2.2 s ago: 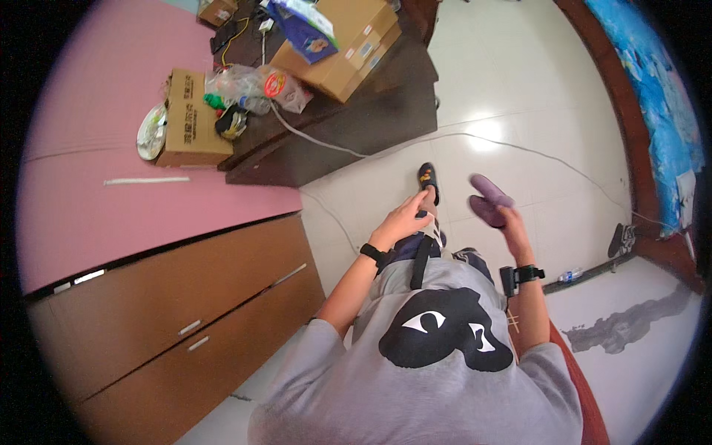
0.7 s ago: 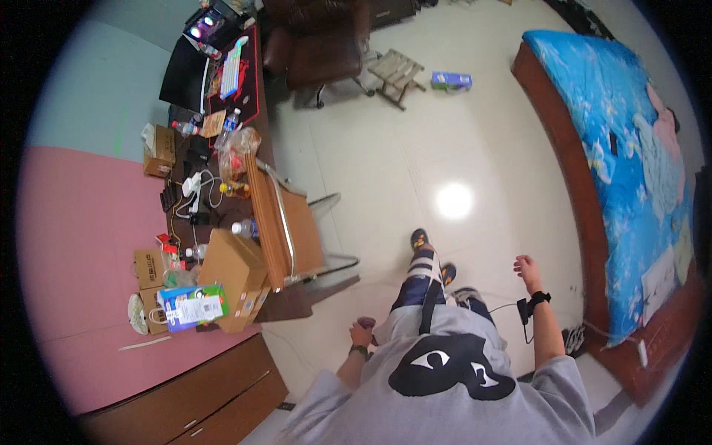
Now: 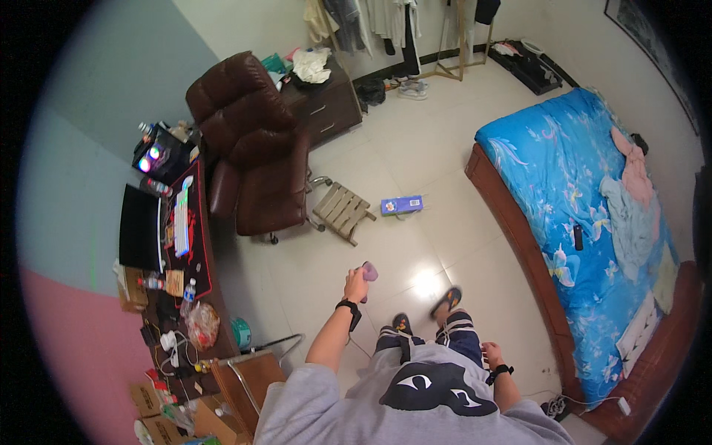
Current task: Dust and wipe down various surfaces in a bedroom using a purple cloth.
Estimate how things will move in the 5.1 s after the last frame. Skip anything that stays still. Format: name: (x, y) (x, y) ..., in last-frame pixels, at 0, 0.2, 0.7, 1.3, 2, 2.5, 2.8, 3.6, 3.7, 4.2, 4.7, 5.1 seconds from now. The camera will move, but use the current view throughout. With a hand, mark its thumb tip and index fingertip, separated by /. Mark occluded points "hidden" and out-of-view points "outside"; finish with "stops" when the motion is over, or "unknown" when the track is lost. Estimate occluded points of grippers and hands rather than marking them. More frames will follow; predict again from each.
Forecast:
purple cloth: (369, 271) (391, 253) (405, 254) (405, 118) (421, 37) outside outside outside outside outside outside outside
left hand: (363, 282)/(365, 273) (383, 258)/(388, 254) (409, 256)/(403, 258) (403, 116)/(404, 116) (411, 103)/(404, 112) outside outside outside outside outside outside outside
right hand: (484, 344)/(481, 344) (490, 319)/(489, 321) (520, 205)/(518, 209) (508, 161)/(507, 162) (506, 121)/(504, 124) (512, 91)/(511, 93) (502, 75)/(500, 77) (493, 85)/(491, 86) (494, 87)/(491, 88) (495, 79)/(494, 81) (493, 97)/(491, 99) (501, 89)/(499, 89)

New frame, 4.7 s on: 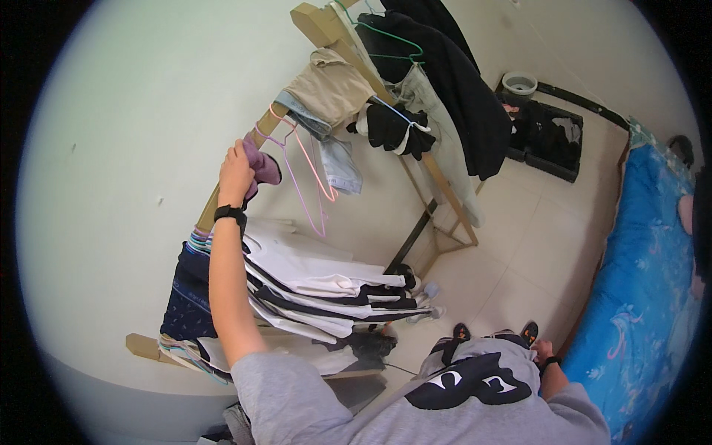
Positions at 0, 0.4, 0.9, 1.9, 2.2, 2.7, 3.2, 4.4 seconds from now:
purple cloth: (260, 167) (231, 188) (449, 317) (498, 388) outside outside outside (586, 426)
left hand: (245, 166)/(239, 141) (214, 197)/(215, 181) (438, 320)/(437, 308) (487, 391)/(494, 381) outside/(508, 443) outside (557, 426)/(558, 425) (539, 423)/(553, 418)
right hand: (534, 344)/(532, 344) (545, 330)/(542, 331) (560, 350)/(556, 352) (499, 415)/(509, 406) outside/(515, 444) outside outside (588, 427)/(588, 428)

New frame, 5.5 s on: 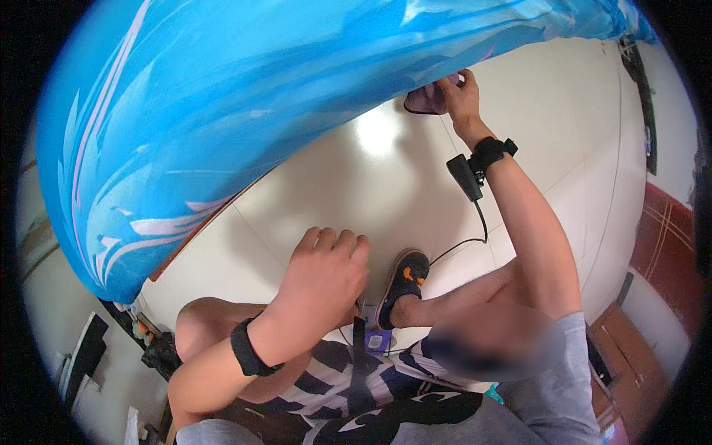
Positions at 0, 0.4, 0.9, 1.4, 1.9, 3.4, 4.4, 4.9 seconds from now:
purple cloth: (429, 97) (427, 102) (414, 110) (407, 108) (402, 110) (424, 98) (452, 94) (458, 97)
left hand: (356, 273)/(354, 252) (348, 273)/(344, 247) (351, 274)/(345, 244) (352, 277)/(349, 252) (358, 270)/(353, 241) (360, 275)/(356, 248) (353, 280)/(346, 250) (344, 278)/(338, 255)
right hand: (438, 75)/(447, 76) (437, 78)/(443, 75) (430, 87)/(431, 82) (414, 98)/(416, 87) (408, 105)/(407, 92) (439, 99)/(428, 80) (466, 83)/(466, 65) (469, 76)/(472, 59)

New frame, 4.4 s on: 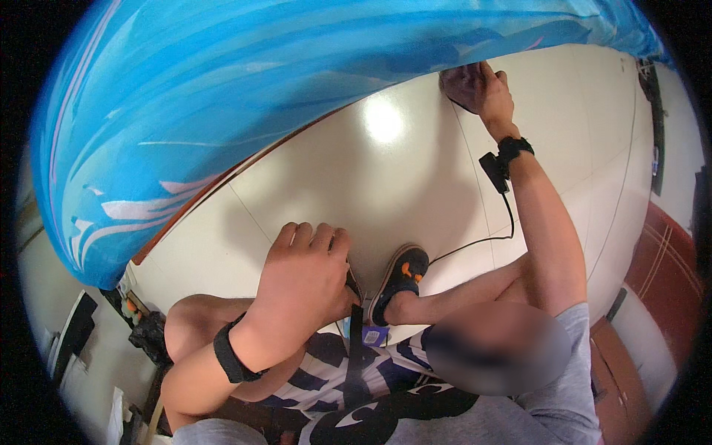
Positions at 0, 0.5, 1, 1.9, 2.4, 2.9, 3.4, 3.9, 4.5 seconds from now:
purple cloth: (463, 87) (468, 90) (524, 93) (452, 172) (386, 198) (365, 191) (376, 159) (411, 187) (426, 172)
left hand: (343, 274)/(337, 242) (333, 272)/(328, 247) (129, 239)/(73, 154) (179, 251)/(162, 223) (235, 307)/(224, 298) (347, 326)/(344, 325) (345, 270)/(339, 263) (386, 219)/(378, 205) (426, 180)/(413, 170)
right hand: (478, 77)/(480, 58) (481, 70)/(486, 53) (521, 76)/(522, 64) (474, 156)/(465, 154) (404, 189)/(391, 178) (368, 163)/(346, 160) (413, 128)/(391, 130) (389, 242)/(364, 246) (428, 168)/(427, 164)

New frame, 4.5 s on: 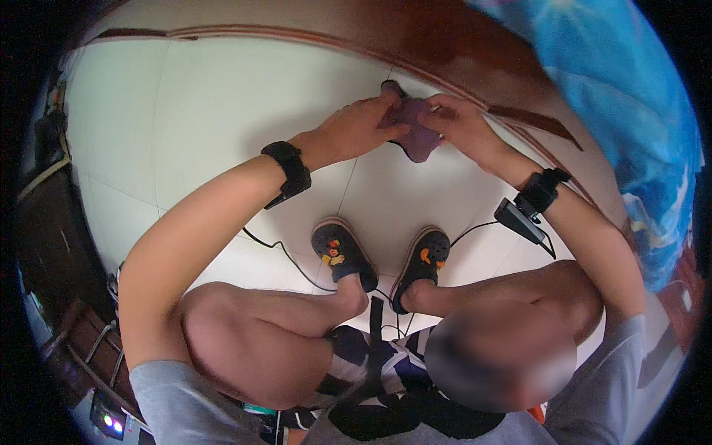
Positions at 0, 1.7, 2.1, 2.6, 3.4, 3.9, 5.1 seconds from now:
purple cloth: (412, 122) (220, 44) (299, 58) (456, 108) (284, 49) (167, 47) (185, 42)
left hand: (405, 129)/(398, 110) (237, 73)/(227, 39) (356, 110)/(359, 65) (446, 154)/(475, 118) (270, 82)/(301, 54) (173, 76)/(183, 42) (202, 48)/(174, 34)
right hand: (421, 116)/(419, 116) (449, 124)/(450, 101) (448, 128)/(443, 116) (466, 162)/(459, 155) (478, 160)/(474, 150) (477, 159)/(471, 149) (469, 149)/(465, 140)

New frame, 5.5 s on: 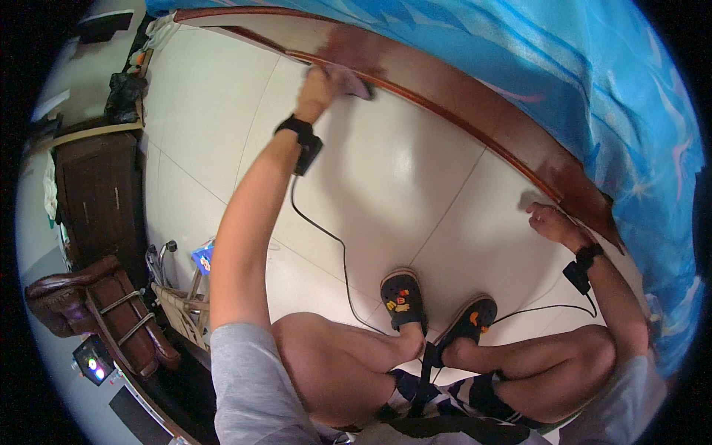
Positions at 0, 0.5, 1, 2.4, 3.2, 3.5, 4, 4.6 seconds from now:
purple cloth: (346, 80) (358, 92) (467, 139) (402, 223) outside outside outside outside
left hand: (334, 72)/(322, 73) (333, 60)/(341, 72) (419, 127)/(418, 119) (417, 216)/(405, 204) outside outside outside outside
right hand: (529, 219)/(527, 210) (534, 223)/(531, 215) (536, 228)/(533, 222) (509, 252)/(507, 244) (606, 386)/(602, 388) unknown

